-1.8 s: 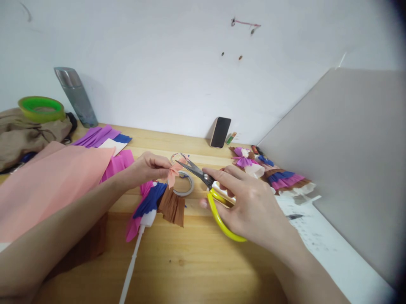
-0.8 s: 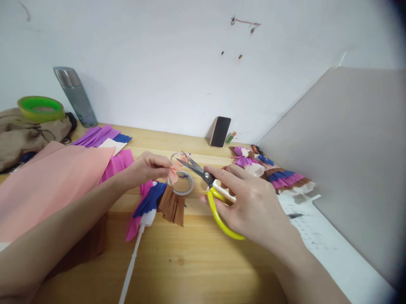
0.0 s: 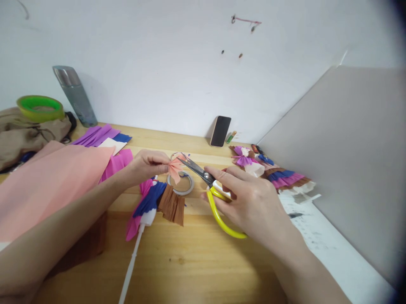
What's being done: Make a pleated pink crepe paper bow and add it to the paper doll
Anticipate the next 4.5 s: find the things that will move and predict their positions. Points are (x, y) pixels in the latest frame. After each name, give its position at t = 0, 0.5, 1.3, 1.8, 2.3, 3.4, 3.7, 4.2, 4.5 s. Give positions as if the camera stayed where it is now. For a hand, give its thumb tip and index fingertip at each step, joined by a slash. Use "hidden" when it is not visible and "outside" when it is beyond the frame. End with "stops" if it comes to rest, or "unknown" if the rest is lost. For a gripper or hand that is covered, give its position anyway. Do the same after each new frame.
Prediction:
pleated pink crepe paper bow: (174, 168) (175, 167) (174, 167) (150, 157) (166, 166) (177, 162) stops
left hand: (173, 169)/(174, 172) (172, 169)/(175, 170) (173, 168)/(171, 172) (154, 169)/(155, 176) (171, 171)/(163, 180) (169, 158)/(172, 166) stops
right hand: (208, 188)/(204, 171) (208, 188)/(204, 172) (208, 186)/(206, 175) (209, 188)/(207, 177) (201, 194)/(202, 187) (199, 187)/(203, 168) (200, 187)/(204, 168) stops

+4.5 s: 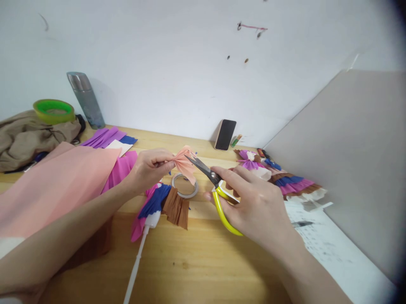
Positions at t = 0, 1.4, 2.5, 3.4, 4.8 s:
pleated pink crepe paper bow: (185, 163) (186, 165) (171, 162) (170, 195) (178, 203)
yellow and red handled scissors: (216, 181) (218, 181) (227, 176) (217, 187) (212, 190)
left hand: (175, 162)/(177, 169) (177, 164)/(180, 168) (176, 171)/(169, 179) (166, 205)/(160, 217) (175, 213)/(169, 229)
right hand: (207, 188)/(212, 170) (212, 186)/(214, 170) (216, 181)/(218, 174) (211, 210)/(193, 180) (208, 217)/(194, 181)

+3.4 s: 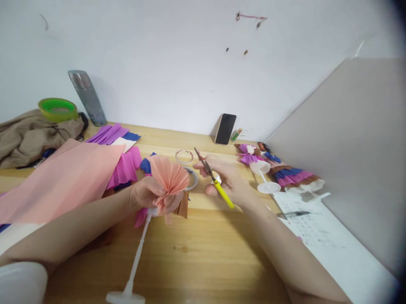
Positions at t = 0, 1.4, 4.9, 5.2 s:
pleated pink crepe paper bow: (169, 184) (176, 191) (172, 198) (170, 188)
yellow and red handled scissors: (213, 176) (208, 179) (212, 181) (215, 167)
left hand: (165, 192)/(160, 204) (173, 199)/(168, 214) (165, 206)/(164, 218) (165, 197)/(160, 209)
right hand: (206, 196)/(191, 170) (204, 203)/(192, 171) (203, 201)/(197, 178) (201, 175)/(203, 169)

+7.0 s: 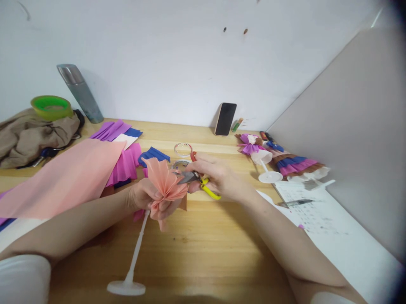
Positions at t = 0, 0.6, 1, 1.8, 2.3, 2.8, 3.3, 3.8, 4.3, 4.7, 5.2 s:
pleated pink crepe paper bow: (165, 186) (164, 185) (164, 183) (175, 172) (175, 164) (172, 159) (173, 163) (148, 161) (139, 181) (156, 190) (140, 180)
yellow and red handled scissors: (197, 177) (206, 172) (204, 171) (202, 187) (202, 192) (194, 192) stops
doll on white stand with blue, brown and magenta paper skirt: (147, 214) (147, 214) (147, 214) (147, 214) (147, 214) (147, 214) (147, 214) (147, 214) (154, 190) (149, 194) (155, 192)
right hand: (186, 185)/(181, 176) (189, 182)/(190, 173) (190, 187)/(184, 169) (201, 197)/(205, 193) (213, 203)/(205, 198) (181, 175)/(174, 175) (180, 176)/(177, 180) (169, 189)/(167, 180) (156, 206)/(157, 205) (155, 198)/(157, 206) (155, 210)/(155, 209)

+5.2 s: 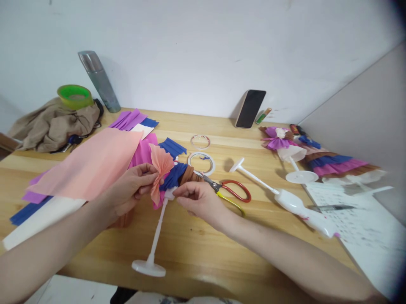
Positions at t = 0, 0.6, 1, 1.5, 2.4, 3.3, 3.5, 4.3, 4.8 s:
pleated pink crepe paper bow: (160, 171) (164, 175) (165, 174) (179, 174) (180, 183) (173, 188) (182, 197) (185, 196) (188, 191)
left hand: (164, 176)/(154, 174) (167, 181)/(158, 179) (169, 181)/(161, 179) (164, 194)/(157, 197) (181, 188)/(164, 188) (173, 193)/(169, 194) (178, 204)/(170, 205) (173, 193)/(170, 203) (177, 203)/(177, 203)
right hand: (174, 201)/(174, 200) (180, 198)/(166, 185) (179, 199)/(165, 190) (169, 210)/(168, 209) (188, 195)/(190, 207) (174, 209)/(170, 198) (174, 222)/(167, 192) (173, 207)/(175, 203) (173, 205)/(176, 201)

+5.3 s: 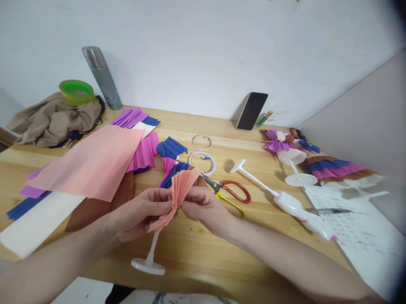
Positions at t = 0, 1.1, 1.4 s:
pleated pink crepe paper bow: (178, 193) (163, 172) (163, 175)
left hand: (180, 204)/(172, 211) (153, 186)/(152, 193) (155, 187)/(151, 195)

